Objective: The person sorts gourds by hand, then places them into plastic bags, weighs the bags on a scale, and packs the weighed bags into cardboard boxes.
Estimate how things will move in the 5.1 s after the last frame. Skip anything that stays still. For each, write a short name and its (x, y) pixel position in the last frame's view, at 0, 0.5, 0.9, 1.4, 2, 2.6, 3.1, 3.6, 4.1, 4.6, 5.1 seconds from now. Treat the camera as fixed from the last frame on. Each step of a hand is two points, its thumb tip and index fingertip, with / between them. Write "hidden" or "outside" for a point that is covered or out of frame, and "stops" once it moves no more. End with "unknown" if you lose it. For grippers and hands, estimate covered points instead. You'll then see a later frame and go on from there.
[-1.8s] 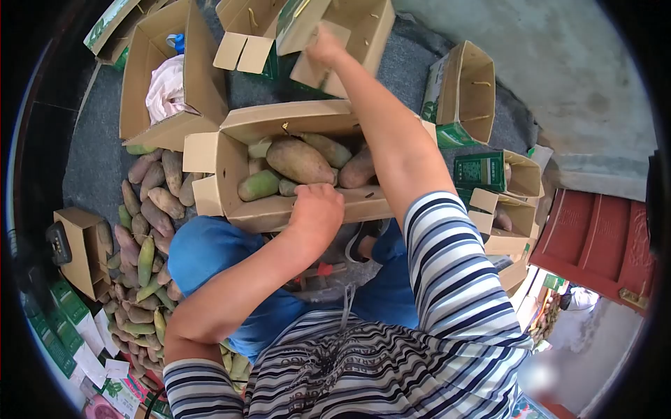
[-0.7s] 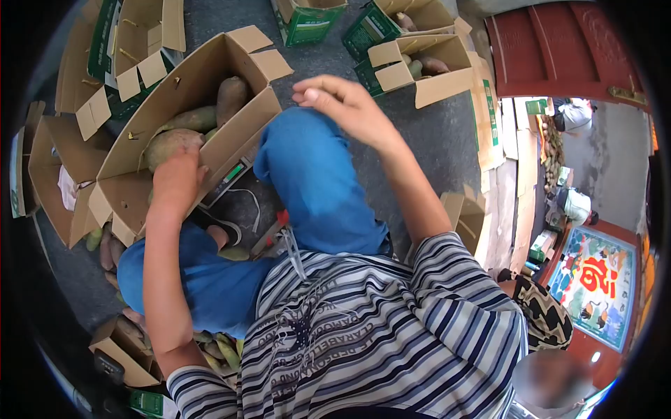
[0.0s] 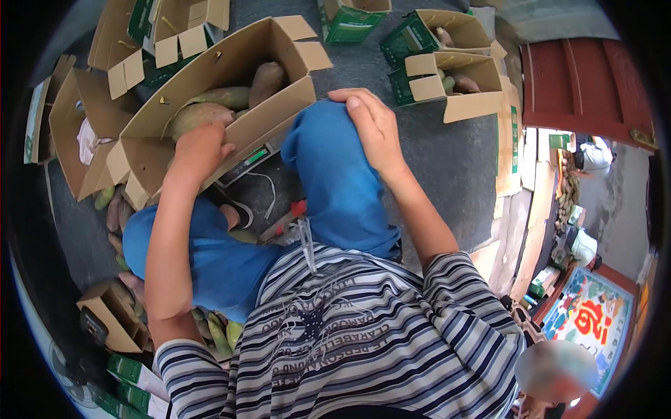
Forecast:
large cardboard box of gourds: (215, 110) (213, 113) (216, 110) (224, 106) (225, 106) (219, 106) (214, 103) (208, 103) (219, 97) (235, 97) (235, 99)
empty green cardboard box: hidden hidden hidden hidden (445, 222) (418, 152) outside outside outside outside outside
green cardboard box with open flaps: (451, 86) (451, 86) (451, 86) (451, 86) (451, 86) (451, 86) (451, 86) (451, 86) (451, 86) (455, 86) (457, 167)
right hand: (353, 100)/(338, 98) (360, 98)/(343, 96) (362, 98)/(346, 97) (370, 100)/(359, 92) (439, 187)/(465, 174) (399, 187)/(402, 183) outside outside outside (452, 113)/(451, 111) (456, 212)/(454, 211)

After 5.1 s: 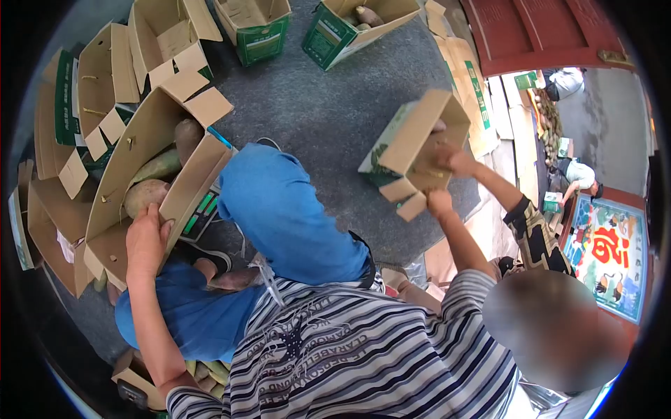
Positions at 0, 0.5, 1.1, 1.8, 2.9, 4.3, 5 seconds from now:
large cardboard box of gourds: (155, 180) (154, 177) (160, 165) (159, 175) (146, 210) (152, 193) (149, 182)
green cardboard box with open flaps: (417, 149) (428, 213) (428, 213) hidden hidden (410, 156) (397, 128)
green cardboard box with gourds: (356, 23) (356, 23) (358, 28) (427, 170) (409, 215) stops
left hand: (166, 225)/(156, 211) (166, 223)/(156, 210) (170, 221)/(163, 203) (167, 222)/(157, 207) (162, 239)/(146, 221) (164, 235)/(151, 217) (164, 235)/(153, 222)
right hand: (428, 197)/(426, 196) (395, 101)/(398, 101) (382, 43)/(385, 48) (447, 205)/(446, 213) (186, 190)/(187, 180) (444, 109)/(470, 108) (378, 125)/(387, 122)

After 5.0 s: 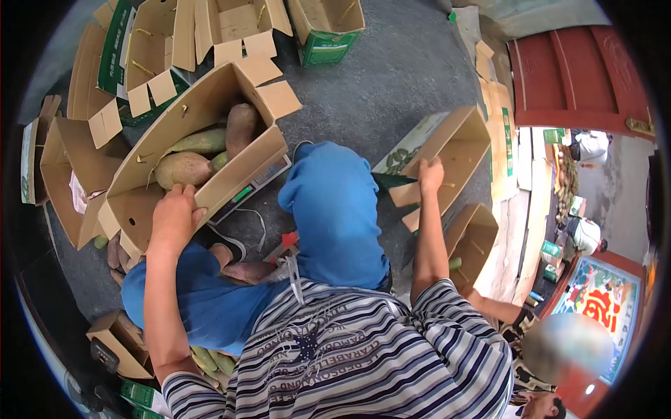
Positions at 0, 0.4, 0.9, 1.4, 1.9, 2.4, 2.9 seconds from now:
large cardboard box of gourds: (197, 155) (197, 145) (197, 146) (190, 158) (184, 166) (204, 138) (408, 182)
green cardboard box with open flaps: (438, 162) (391, 33) (367, 23) (380, 50) stops
left hand: (200, 213)/(191, 196) (200, 211)/(193, 192) (199, 208)/(194, 191) (200, 210)/(192, 193) (195, 213)/(187, 200) (200, 184)/(199, 174) (401, 186)/(401, 183)
right hand: (422, 155)/(429, 154) (382, 38)/(387, 37) (350, 16)/(356, 15) (243, 62)/(238, 52) (243, 110)/(234, 98) (219, 96)/(220, 84) (439, 197)/(443, 198)

